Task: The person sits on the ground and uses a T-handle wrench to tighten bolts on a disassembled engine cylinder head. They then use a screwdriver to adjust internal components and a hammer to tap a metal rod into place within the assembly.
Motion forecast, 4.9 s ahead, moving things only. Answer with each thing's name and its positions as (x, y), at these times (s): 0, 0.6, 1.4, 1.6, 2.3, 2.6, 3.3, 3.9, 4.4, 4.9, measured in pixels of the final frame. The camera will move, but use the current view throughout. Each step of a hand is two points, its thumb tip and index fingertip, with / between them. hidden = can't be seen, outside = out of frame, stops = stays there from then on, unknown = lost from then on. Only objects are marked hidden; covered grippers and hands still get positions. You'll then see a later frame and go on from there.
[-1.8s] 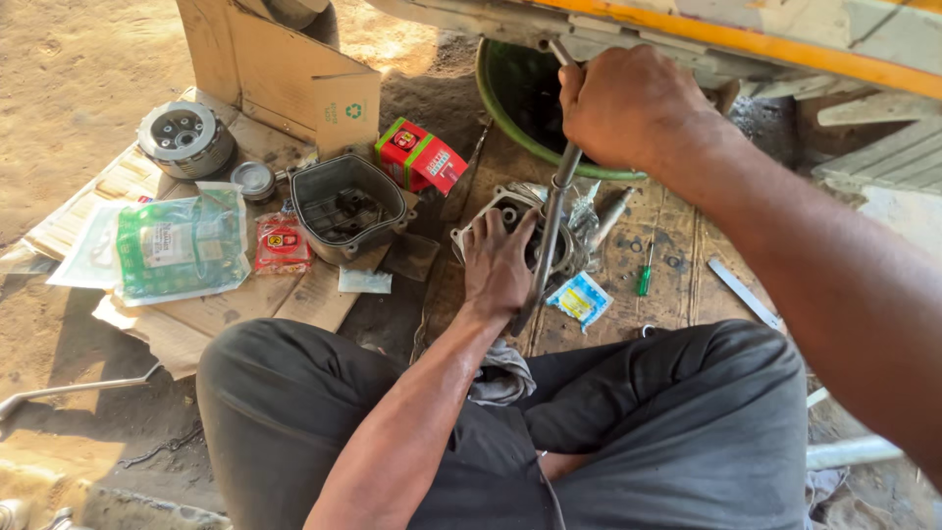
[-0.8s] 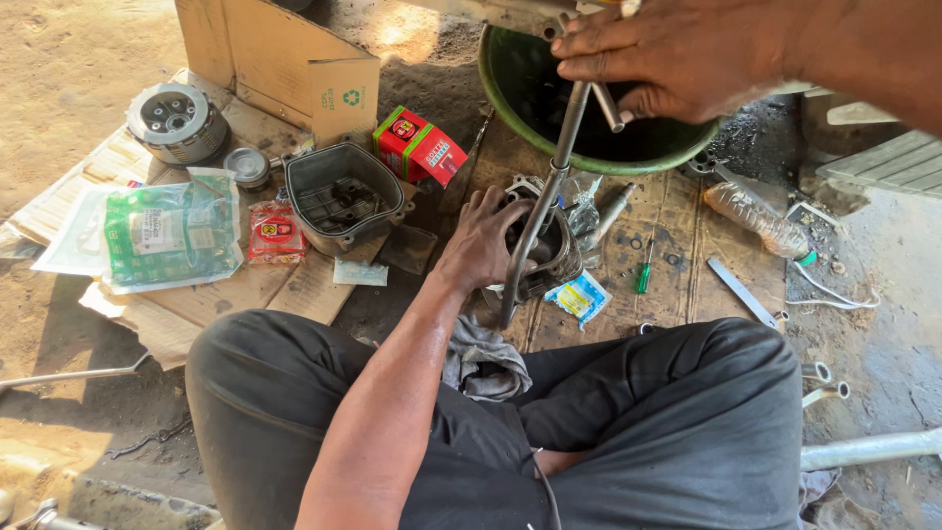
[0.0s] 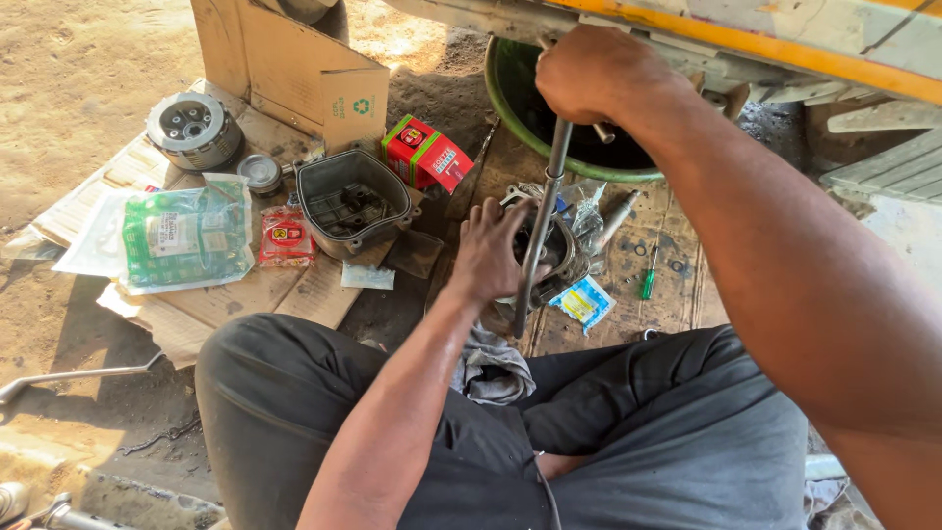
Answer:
left hand: (542, 275)/(529, 201) (546, 258)/(525, 199) (548, 206)/(526, 214) (547, 201)/(527, 209) (553, 203)/(521, 217) (551, 205)/(518, 217) (536, 207)/(517, 213) (543, 206)/(514, 214) (547, 266)/(537, 185) (544, 261)/(541, 192)
right hand: (577, 95)/(583, 93) (530, 45)/(524, 32) (645, 272)/(639, 266) (637, 271)/(628, 267) (628, 210)/(615, 205) (608, 207)/(591, 206) (538, 219)/(536, 215) (557, 231)/(543, 213) (668, 253)/(664, 244) (623, 259)/(631, 262)

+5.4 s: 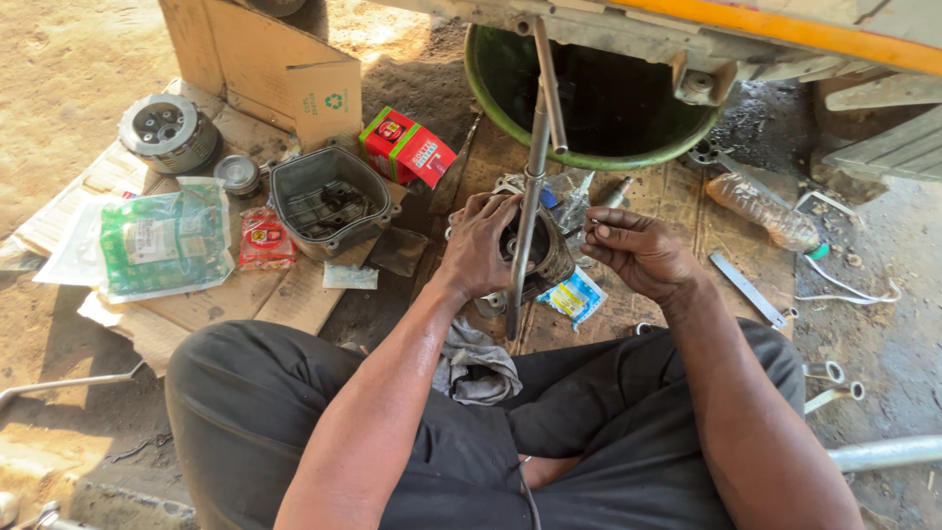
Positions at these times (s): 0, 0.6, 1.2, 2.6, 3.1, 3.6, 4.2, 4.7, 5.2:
left hand: (526, 268)/(520, 193) (525, 268)/(519, 191) (525, 274)/(520, 190) (527, 272)/(523, 206) (531, 269)/(524, 211) (535, 275)/(529, 209) (542, 273)/(526, 211) (533, 272)/(531, 206) (535, 272)/(533, 205)
right hand: (608, 228)/(595, 215) (565, 228)/(564, 221) (534, 249)/(540, 237) (629, 94)/(542, 76) (540, 132)/(569, 86) (590, 60)/(500, 77) (516, 64)/(582, 115) (570, 106)/(553, 87) (590, 90)/(524, 87)

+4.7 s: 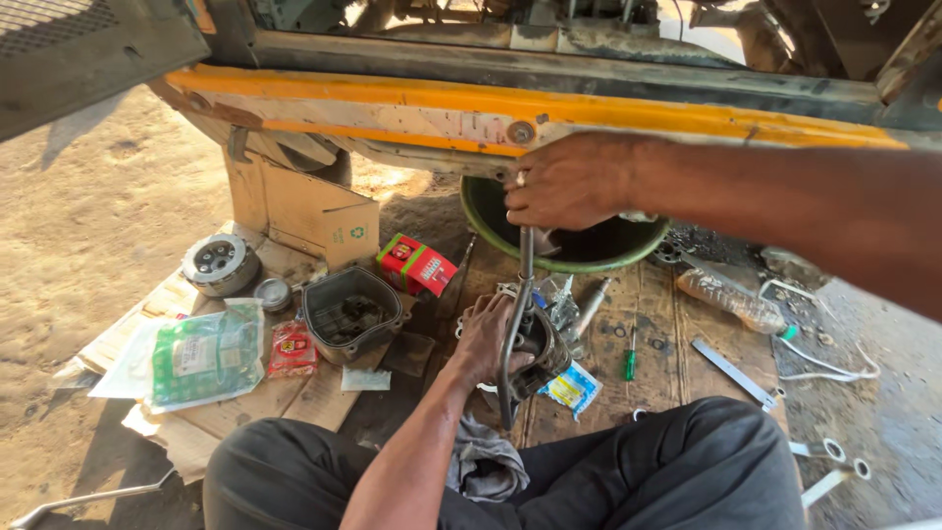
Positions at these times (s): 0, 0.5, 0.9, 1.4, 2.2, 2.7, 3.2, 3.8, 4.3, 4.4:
T-handle valve spring compressor clamp: (525, 283) (529, 284) (528, 284) (529, 282) (543, 310) (530, 289) (525, 284) (522, 285) (518, 296) (522, 298)
engine cylinder head: (527, 342) (530, 340) (528, 342) (527, 341) (508, 352) stops
left hand: (528, 361)/(521, 299) (530, 361)/(524, 298) (530, 361)/(526, 295) (529, 359)/(522, 295) (529, 317)/(527, 304) (536, 339)/(527, 305) (531, 345)/(523, 306) (528, 351)/(522, 304) (526, 357)/(523, 305) (525, 360)/(525, 311)
right hand: (540, 218)/(526, 203) (556, 205)/(503, 204) (501, 222)/(532, 202) (516, 206)/(505, 187) (485, 224)/(503, 235) (540, 223)/(531, 224) (568, 176)/(539, 182) (463, 208)/(492, 219) (553, 225)/(545, 204) (551, 188)/(519, 186)

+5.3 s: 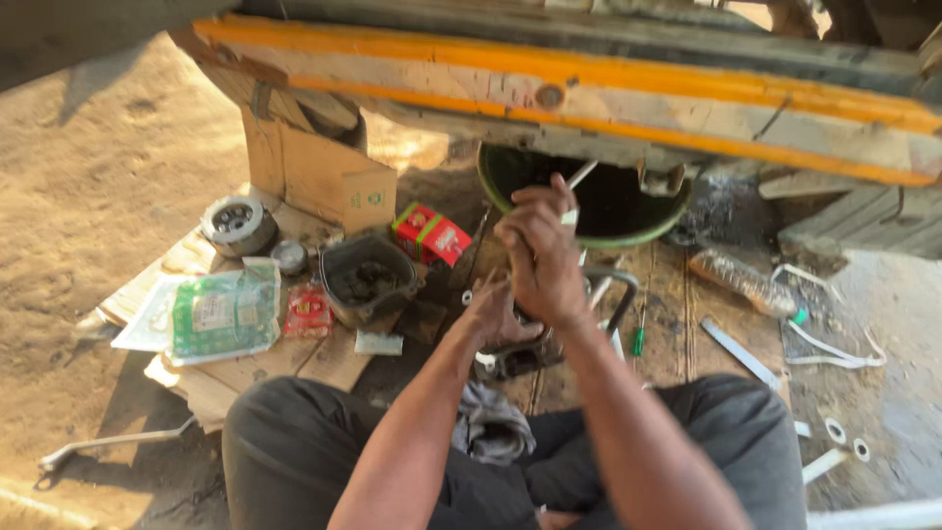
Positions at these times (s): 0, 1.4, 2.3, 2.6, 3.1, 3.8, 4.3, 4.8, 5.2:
T-handle valve spring compressor clamp: (592, 275) (555, 252) (564, 260) (574, 264) (544, 261) (543, 242) (548, 261) (544, 258) (517, 246)
left hand: (537, 333)/(529, 275) (537, 331)/(531, 289) (539, 334)/(529, 272) (541, 332)/(526, 269) (542, 329)/(535, 275) (543, 334)/(542, 293) (541, 338)/(540, 304) (541, 338)/(537, 304) (536, 334)/(525, 289)
right hand: (505, 226)/(510, 238) (560, 174)/(546, 183) (481, 154)/(469, 159) (496, 206)/(480, 191) (540, 247)/(525, 245) (504, 257)/(509, 241) (518, 230)/(507, 196) (519, 238)/(499, 203) (501, 284)/(513, 282)

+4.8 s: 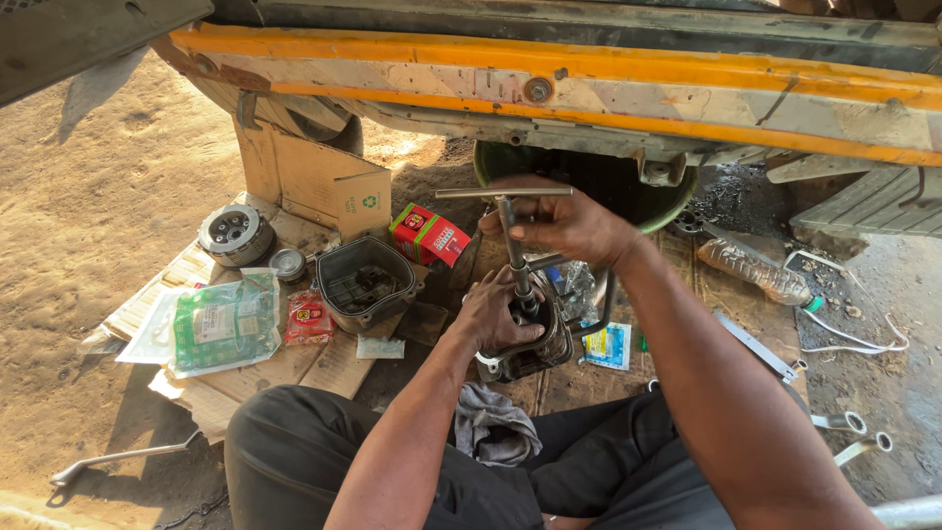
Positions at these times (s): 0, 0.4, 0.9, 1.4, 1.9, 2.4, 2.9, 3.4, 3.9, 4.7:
T-handle valve spring compressor clamp: (525, 266) (506, 248) (622, 267) (833, 324) (804, 379) (795, 372) stops
engine cylinder head: (524, 331) (522, 331) (526, 314) (482, 292) (490, 325) (493, 322) (493, 321) (488, 322) (487, 320) (481, 318)
thick metal rod: hidden hidden hidden (608, 284) (608, 284) (615, 275) (637, 288) (561, 283) (559, 295) (574, 370)
left hand: (541, 338)/(536, 303) (535, 334)/(523, 287) (531, 343)/(505, 280) (503, 326)/(479, 257) (510, 352)/(503, 277) (511, 350)/(502, 272) (507, 346)/(498, 273) (507, 350)/(498, 272) (506, 353)/(492, 270) (474, 355)/(455, 269)
right hand: (509, 239)/(489, 202) (496, 285)/(509, 281) (578, 284)/(577, 284) (906, 297)/(887, 304) (838, 376)/(835, 391) (605, 281)/(620, 288) (633, 276)/(666, 257) (561, 266)/(597, 251) (553, 280)/(586, 265) (554, 339)/(569, 310)

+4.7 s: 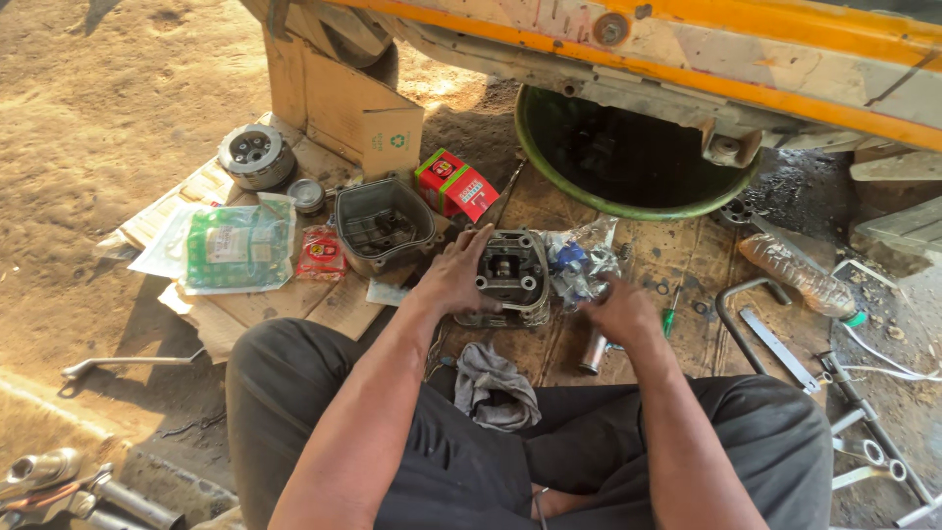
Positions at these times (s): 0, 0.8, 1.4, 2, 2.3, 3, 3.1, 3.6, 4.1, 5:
engine cylinder head: (506, 277) (532, 288) (527, 301) (528, 301) (525, 300) (518, 298) (517, 298) (519, 301) (512, 305) (512, 305)
thick metal rod: (601, 339) (606, 338) (661, 273) (635, 283) (646, 287) (623, 307) stops
clear plastic bag with blue parts: (580, 264) (580, 264) (580, 264) (580, 264) (580, 264) (590, 263) (608, 265) (696, 296) (715, 301) (715, 301)
dark valve spring: hidden hidden hidden hidden hidden hidden hidden (605, 276) (605, 276) (489, 253)
left hand: (495, 313)/(486, 224) (486, 287)/(550, 274) (505, 324)/(512, 249) (497, 330)/(516, 251) (500, 333)/(499, 233) (508, 321)/(503, 245) (507, 318)/(502, 246) (505, 326)/(503, 250) (525, 219)/(501, 237) (484, 192)/(501, 228)
right hand: (578, 307)/(596, 281) (578, 324)/(628, 314) (665, 264)/(664, 270) (635, 270)/(626, 270) (653, 277)/(651, 281) (607, 279)/(619, 266) (636, 269)/(651, 263) (720, 284)/(741, 256) (612, 249)/(607, 244) (520, 216)/(524, 194)

